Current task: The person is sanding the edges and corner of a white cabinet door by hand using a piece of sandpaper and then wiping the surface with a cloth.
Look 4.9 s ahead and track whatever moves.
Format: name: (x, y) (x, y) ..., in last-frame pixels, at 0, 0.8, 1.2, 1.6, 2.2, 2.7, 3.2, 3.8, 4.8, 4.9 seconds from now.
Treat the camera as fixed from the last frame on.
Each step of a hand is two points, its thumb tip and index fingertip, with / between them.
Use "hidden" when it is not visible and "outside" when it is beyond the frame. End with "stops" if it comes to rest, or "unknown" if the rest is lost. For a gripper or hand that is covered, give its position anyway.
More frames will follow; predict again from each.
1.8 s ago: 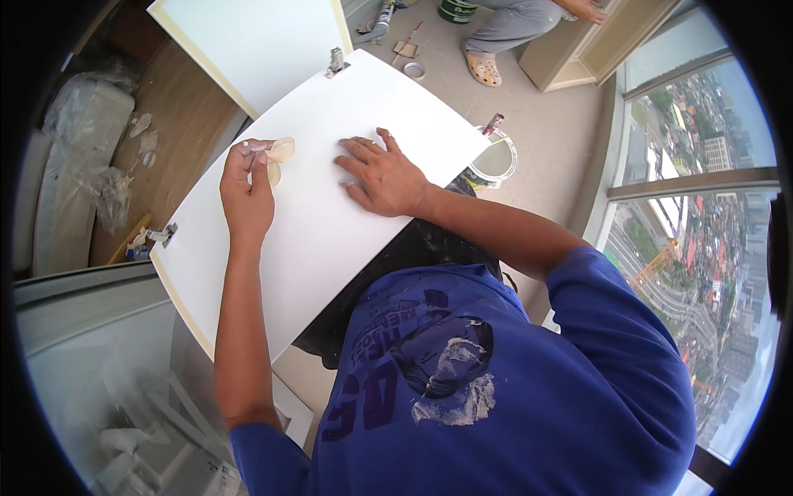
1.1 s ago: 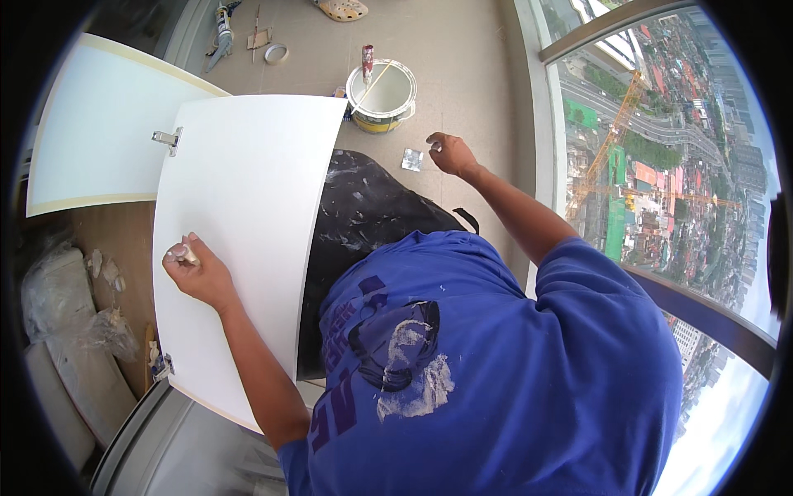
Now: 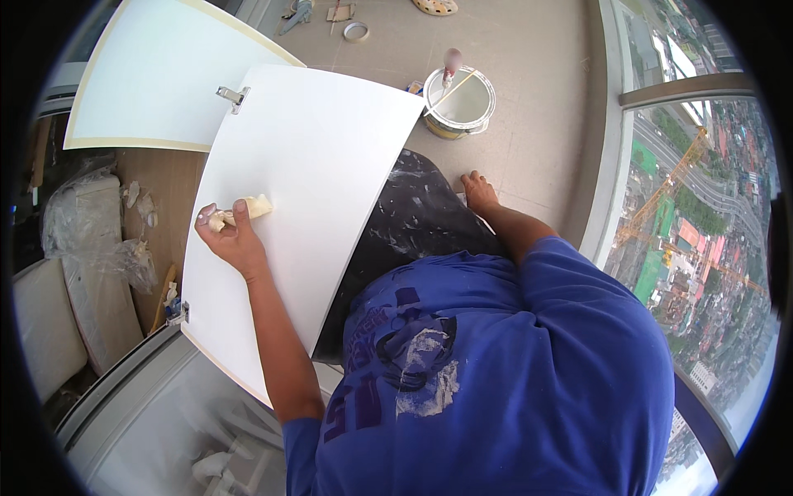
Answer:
small gray sandpaper piece: (462, 197) (464, 202) (472, 191) (464, 170) (367, 203) (363, 203) (393, 132) (395, 142) (401, 126) (392, 138)
left hand: (238, 198)/(214, 204) (226, 205)/(210, 207) (221, 202)/(212, 198) (232, 198)/(219, 190) (234, 193)/(224, 180) stops
right hand: (471, 193)/(466, 182) (473, 201)/(473, 192) (474, 200)/(469, 194) (464, 170)/(468, 159) (407, 199)/(381, 189) (405, 201)/(380, 181) (424, 149)/(406, 128) (429, 144)/(409, 124) (430, 140)/(408, 121) (424, 151)/(400, 134)

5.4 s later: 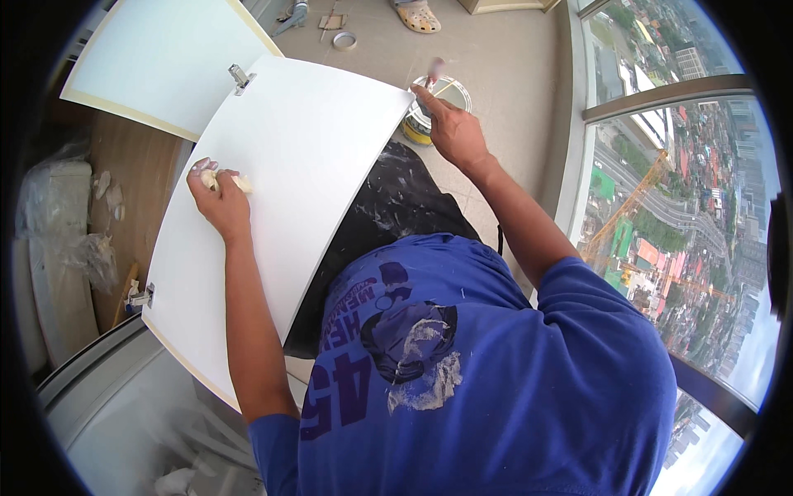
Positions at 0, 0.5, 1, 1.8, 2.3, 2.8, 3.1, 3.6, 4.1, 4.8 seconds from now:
small gray sandpaper piece: (418, 99) (408, 124) (417, 113) (423, 100) (396, 117) (407, 100) (384, 135) (404, 108) (373, 153) (367, 160)
right hand: (435, 116)/(418, 87) (429, 151)/(398, 120) (414, 115)/(419, 100) (430, 116)/(425, 89) (419, 149)/(391, 120) (433, 127)/(405, 100) (418, 158)/(384, 134) (426, 111)/(412, 95) (403, 169)/(376, 162) (402, 172)/(370, 169)

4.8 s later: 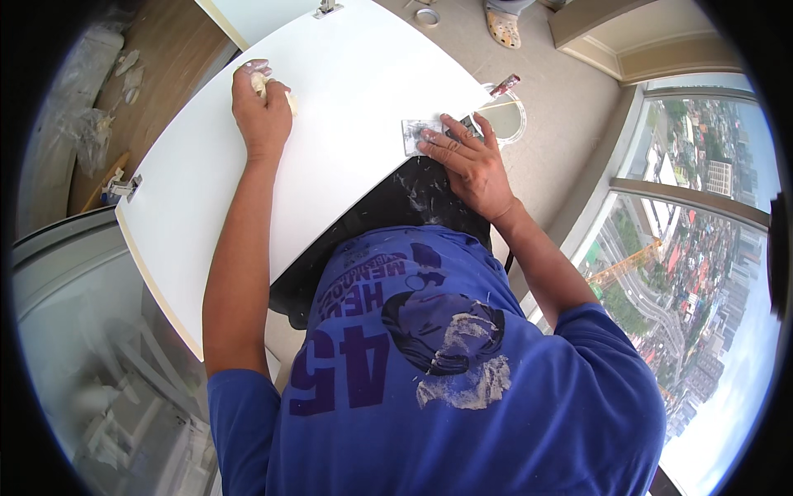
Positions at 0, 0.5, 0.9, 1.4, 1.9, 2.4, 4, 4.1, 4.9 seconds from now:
small gray sandpaper piece: (421, 135) (458, 111) (370, 169) (367, 173) (475, 104) (415, 136) (329, 227) (348, 217) (320, 226)
white cabinet door with metal hinges: (295, 136) (294, 138) (281, 148) (280, 147) (291, 138) (301, 133) (249, 166) (249, 168) (256, 127)
left hand: (270, 83)/(266, 65) (269, 82)/(266, 65) (270, 82)/(266, 61) (272, 73)/(266, 61) (271, 81)/(268, 63) (267, 84)/(269, 70) (185, 261)/(167, 262) (185, 261)/(168, 261) (177, 247)/(171, 244)
right hand: (449, 161)/(422, 145) (475, 138)/(454, 120) (411, 183)/(381, 178) (408, 183)/(375, 182) (506, 122)/(488, 107) (436, 162)/(419, 146) (338, 220)/(330, 204) (349, 211)/(344, 195) (312, 213)/(307, 191)

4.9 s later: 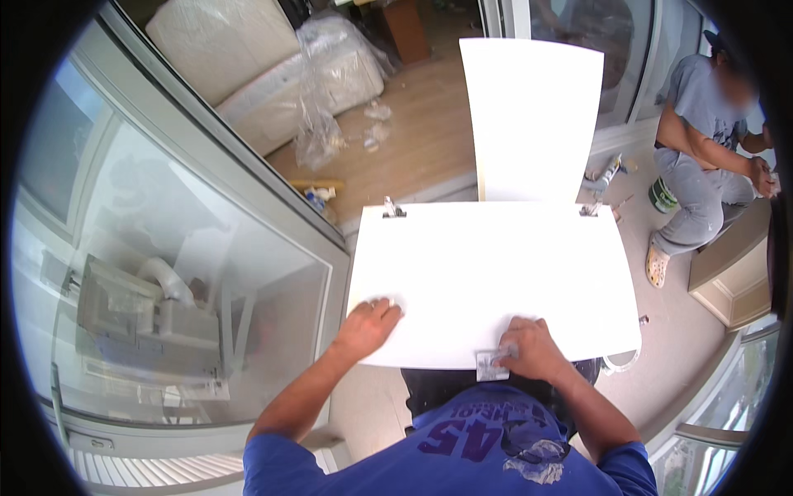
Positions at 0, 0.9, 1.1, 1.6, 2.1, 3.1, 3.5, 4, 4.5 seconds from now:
small gray sandpaper piece: (493, 365) (527, 355) (523, 360) (530, 354) (509, 359) (476, 360) (472, 362) (466, 362) (531, 360)
crumpled cream cloth wad: hidden (447, 354) (446, 356) (435, 358) (436, 358) (427, 353) (427, 353) (429, 353) (425, 358)
white cabinet door with metal hinges: (492, 279) (481, 295) (480, 295) (487, 297) (491, 299) (512, 303) stops
left hand: (386, 307)/(383, 302) (443, 370)/(468, 366) (438, 370)/(466, 367) (429, 370)/(457, 365) (429, 368)/(454, 365) (431, 369)/(447, 358) stops
right hand: (494, 354)/(499, 339) (546, 368)/(529, 354) (537, 376)/(519, 360) (539, 368)/(522, 358) (524, 371)/(508, 361) (500, 368)/(482, 363) (496, 370)/(479, 365) (489, 369)/(469, 366) (546, 366)/(528, 363)

